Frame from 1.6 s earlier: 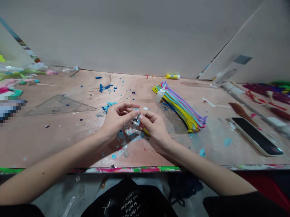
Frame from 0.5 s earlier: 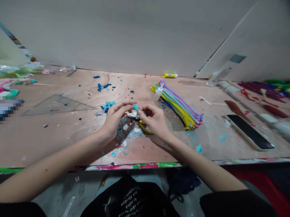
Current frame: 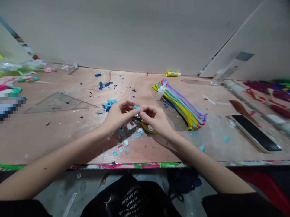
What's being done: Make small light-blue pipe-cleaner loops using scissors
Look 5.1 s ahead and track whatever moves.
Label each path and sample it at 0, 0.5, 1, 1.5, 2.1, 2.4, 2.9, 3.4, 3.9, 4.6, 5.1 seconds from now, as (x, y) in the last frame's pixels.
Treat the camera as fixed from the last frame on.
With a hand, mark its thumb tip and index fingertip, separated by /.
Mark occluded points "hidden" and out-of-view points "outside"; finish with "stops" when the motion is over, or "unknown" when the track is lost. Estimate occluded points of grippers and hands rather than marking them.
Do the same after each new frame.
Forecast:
small light-blue pipe-cleaner loop: (137, 108) (137, 111) (139, 109) (139, 111) (138, 110) (138, 110) (140, 110) (141, 108) (140, 110) (139, 110) (140, 114)
right hand: (138, 112)/(140, 114) (142, 115)/(141, 115) (140, 112)/(140, 113) (145, 115)/(142, 117) (142, 114)/(141, 116) (141, 112)/(141, 115) (142, 110)/(143, 114) (142, 108)/(143, 112) (141, 111)/(142, 114) (139, 112)/(139, 112) (139, 116)/(139, 120)

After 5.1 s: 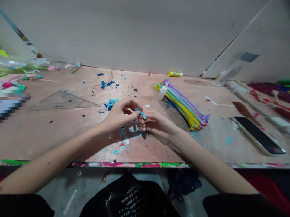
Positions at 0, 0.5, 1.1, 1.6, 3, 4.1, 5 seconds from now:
small light-blue pipe-cleaner loop: (142, 113) (143, 117) (140, 112) (140, 111) (138, 108) (141, 110) (139, 107)
left hand: (142, 112)/(141, 110) (140, 115)/(142, 114) (140, 113)/(140, 111) (142, 113)/(139, 110) (144, 111)/(140, 108) (140, 108)/(137, 105) (144, 110)/(139, 110)
right hand: (141, 116)/(141, 119) (141, 118)/(142, 120) (142, 115)/(143, 116) (145, 114)/(142, 117) (144, 110)/(144, 116) (144, 106)/(146, 114) (143, 110)/(143, 114)

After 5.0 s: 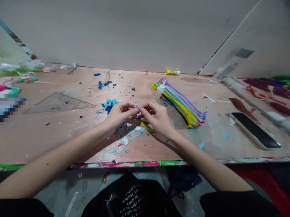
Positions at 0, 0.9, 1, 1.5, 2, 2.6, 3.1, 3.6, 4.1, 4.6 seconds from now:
small light-blue pipe-cleaner loop: (137, 107) (131, 100) (131, 100) (129, 99) (129, 101) (130, 103) (131, 103) (129, 99) (130, 99) (133, 102)
red and yellow handled scissors: (143, 121) (142, 117) (143, 115) (148, 98) (143, 108) (141, 110) (143, 111) (147, 106) (143, 110) (142, 110)
left hand: (141, 109)/(137, 110) (132, 102)/(131, 100) (132, 101)/(131, 100) (130, 100)/(129, 102) (131, 102)/(130, 104) (131, 105)/(131, 106) (132, 104)/(132, 106) (130, 100)/(127, 100) (131, 99)/(127, 99) (133, 102)/(130, 101)
right hand: (140, 109)/(140, 113) (147, 121)/(150, 118) (148, 119)/(150, 116) (144, 107)/(145, 101) (137, 116)/(144, 111) (136, 117)/(143, 112) (137, 116)/(147, 117) (138, 114)/(145, 108) (135, 118)/(143, 114) (135, 118)/(143, 115)

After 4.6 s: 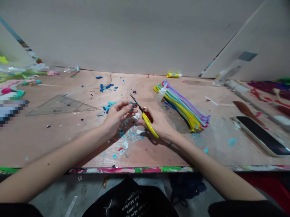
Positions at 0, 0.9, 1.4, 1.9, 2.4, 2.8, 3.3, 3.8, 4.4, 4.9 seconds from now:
small light-blue pipe-cleaner loop: (135, 105) (131, 102) (120, 99) (125, 108) (137, 118) (138, 113) (138, 115) (137, 113) (124, 103) (113, 105)
red and yellow handled scissors: (144, 113) (148, 107) (141, 119) (140, 123) (137, 124) stops
left hand: (134, 105)/(131, 104) (132, 103)/(129, 102) (122, 100)/(121, 98) (125, 106)/(127, 102) (140, 124)/(138, 118) (139, 115)/(138, 114) (138, 112)/(135, 116) (136, 111)/(134, 115) (124, 102)/(123, 102) (111, 102)/(111, 105)
right hand: (136, 121)/(144, 119) (145, 112)/(150, 115) (144, 123)/(149, 121) (143, 126)/(144, 123) (139, 120)/(141, 125) (140, 115)/(141, 120) (139, 117)/(139, 121) (138, 118)/(139, 122) (141, 114)/(141, 118) (142, 115)/(141, 118)

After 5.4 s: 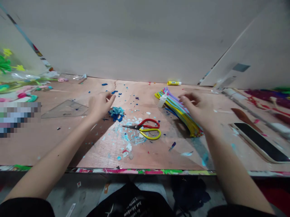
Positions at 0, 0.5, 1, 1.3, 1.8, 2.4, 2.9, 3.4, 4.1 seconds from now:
bundle of multicolored pipe cleaners: (181, 112) (181, 110) (196, 87) (167, 116) (165, 119) (171, 117) (213, 110) (191, 117) (194, 117)
long light-blue pipe cleaner: hidden hidden hidden hidden hidden (140, 102) (125, 70) (130, 89) (131, 90)
left hand: (115, 96)/(113, 100) (118, 97)/(117, 99) (114, 89)/(117, 92) (121, 90)/(122, 90) (133, 110)/(133, 109) (114, 89)/(113, 91) (86, 82)/(83, 83) (101, 86)/(99, 87) (103, 83)/(99, 87)
right hand: (180, 97)/(178, 99) (182, 113)/(185, 106) (200, 105)/(205, 90) (181, 128)/(178, 113) (177, 132)/(173, 117) (186, 129)/(183, 115) (219, 124)/(226, 110) (196, 112)/(201, 106) (156, 107)/(154, 108)

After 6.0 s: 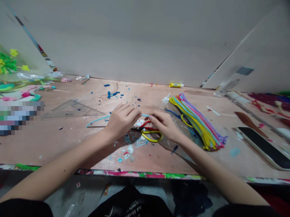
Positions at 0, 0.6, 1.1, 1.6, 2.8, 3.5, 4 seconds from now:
long light-blue pipe cleaner: (119, 115) (133, 103) (133, 104) (119, 96) (154, 109) (150, 136) (148, 135)
left hand: (141, 114)/(139, 116) (143, 117)/(142, 116) (143, 113)/(143, 115) (133, 101)/(136, 104) (123, 95)/(121, 97) (143, 117)/(143, 117) (145, 121)/(145, 120)
right hand: (148, 117)/(147, 121) (156, 110)/(153, 114) (152, 116)/(147, 116) (153, 114)/(149, 116) (181, 94)/(175, 93) (148, 118)/(146, 122) (146, 120)/(146, 126)

